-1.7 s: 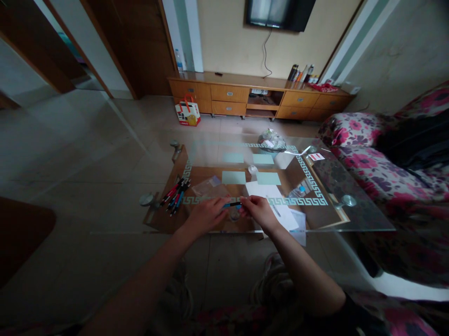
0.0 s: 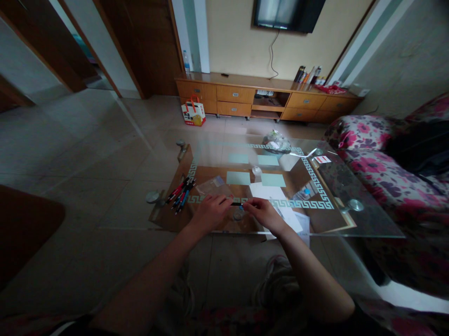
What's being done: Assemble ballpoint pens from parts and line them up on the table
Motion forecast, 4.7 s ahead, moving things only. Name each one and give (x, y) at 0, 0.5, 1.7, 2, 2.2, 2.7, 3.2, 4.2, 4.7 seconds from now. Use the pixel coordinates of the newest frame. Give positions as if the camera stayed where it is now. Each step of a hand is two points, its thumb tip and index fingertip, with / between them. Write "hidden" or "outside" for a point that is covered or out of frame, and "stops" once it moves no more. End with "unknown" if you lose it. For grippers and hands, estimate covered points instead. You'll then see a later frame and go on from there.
short black pen cap: hidden hidden hidden hidden hidden hidden hidden (248, 203) (280, 194)
left hand: (229, 207)/(231, 204) (231, 208)/(231, 204) (231, 208)/(230, 205) (232, 211)/(231, 207) (234, 214)/(234, 210) (233, 214)/(234, 211) (234, 215)/(234, 212) (231, 211)/(231, 208) (230, 210)/(231, 205)
right hand: (243, 204)/(244, 209) (245, 203)/(246, 208) (273, 202)/(274, 200) (262, 197)/(264, 196) (244, 202)/(245, 215) (238, 206)/(240, 219) (238, 208)/(241, 218) (242, 207)/(240, 204) (280, 196)/(277, 191)

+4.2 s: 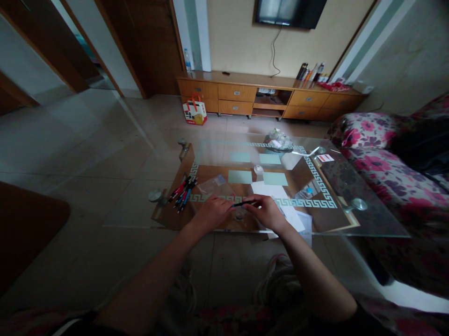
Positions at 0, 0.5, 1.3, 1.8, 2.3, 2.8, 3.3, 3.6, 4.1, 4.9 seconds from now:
short black pen cap: (250, 202) (282, 193) (280, 200) stops
right hand: (244, 205)/(242, 202) (283, 194)/(280, 189) (282, 204)/(280, 194) (245, 203)/(245, 211) (242, 209)/(244, 218) (243, 211)/(237, 209) (243, 212)/(245, 206) (244, 208)/(245, 208) (244, 205)/(245, 207) (244, 204)/(245, 202)

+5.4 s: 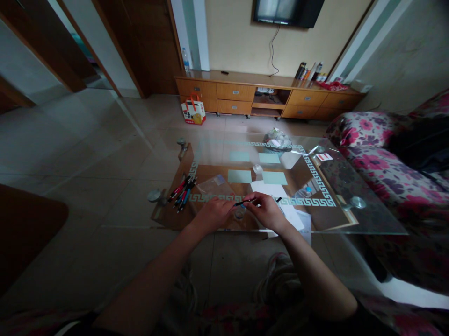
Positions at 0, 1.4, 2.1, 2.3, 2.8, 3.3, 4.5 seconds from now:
slim black pen tube: (242, 202) (242, 200) (246, 196) (250, 193) (266, 187) (283, 184) (268, 199)
left hand: (235, 209)/(235, 206) (234, 208)/(236, 202) stops
right hand: (244, 203)/(244, 201) (245, 201)/(244, 199) (251, 195)/(251, 192) (254, 193)/(254, 190) (266, 187)/(266, 182) (278, 187)/(280, 181) (271, 205)/(265, 190)

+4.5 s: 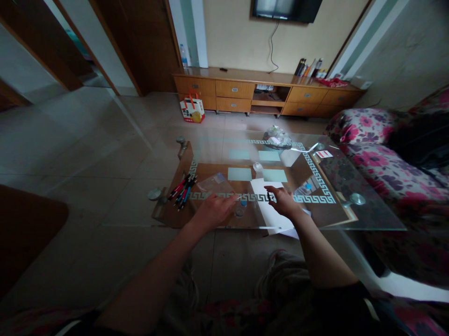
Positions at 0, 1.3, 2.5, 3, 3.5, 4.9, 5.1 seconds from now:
right hand: (271, 202)/(265, 188) (277, 208)/(283, 205) (252, 200)/(250, 197) (265, 197)/(269, 190) (265, 198)/(272, 194) (254, 199)/(254, 192) (250, 199)/(249, 196)

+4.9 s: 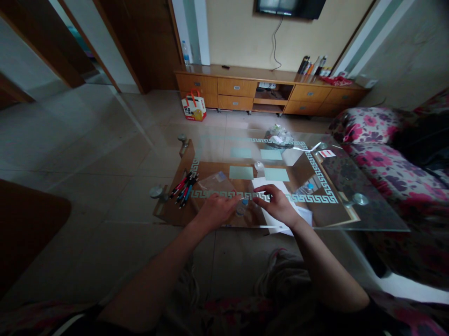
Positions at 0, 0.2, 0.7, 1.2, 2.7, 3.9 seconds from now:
left hand: (233, 207)/(240, 198) (233, 208)/(241, 200) (232, 205)/(238, 197) (232, 205)/(238, 198) (236, 199)/(240, 192) (230, 196)/(233, 195)
right hand: (256, 198)/(256, 191) (252, 198)/(251, 195) (263, 190)/(262, 190) (269, 193)/(268, 193) (240, 204)/(236, 195) (269, 204)/(264, 202)

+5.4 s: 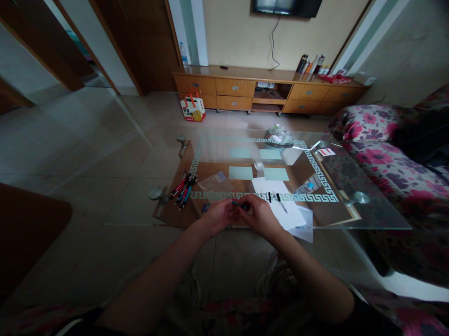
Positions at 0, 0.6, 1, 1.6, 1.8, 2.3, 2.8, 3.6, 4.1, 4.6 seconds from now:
blue pen barrel: (238, 204) (244, 198) (251, 201) hidden hidden hidden (252, 204) stops
left hand: (235, 201)/(240, 202) (231, 197)/(231, 195) (234, 199)/(236, 194) (238, 202)/(242, 195) (237, 202)/(241, 195) (238, 211)/(238, 196) (234, 222)/(233, 204) (231, 217)/(231, 201) (231, 212)/(231, 193) (230, 213)/(230, 194)
right hand: (242, 210)/(238, 205) (249, 201)/(248, 198) (254, 205)/(251, 200) (253, 212)/(248, 208) (252, 212)/(248, 208) (253, 216)/(248, 211) (260, 227)/(263, 222) (246, 257)/(248, 232) (253, 243)/(247, 232) (253, 234)/(248, 228)

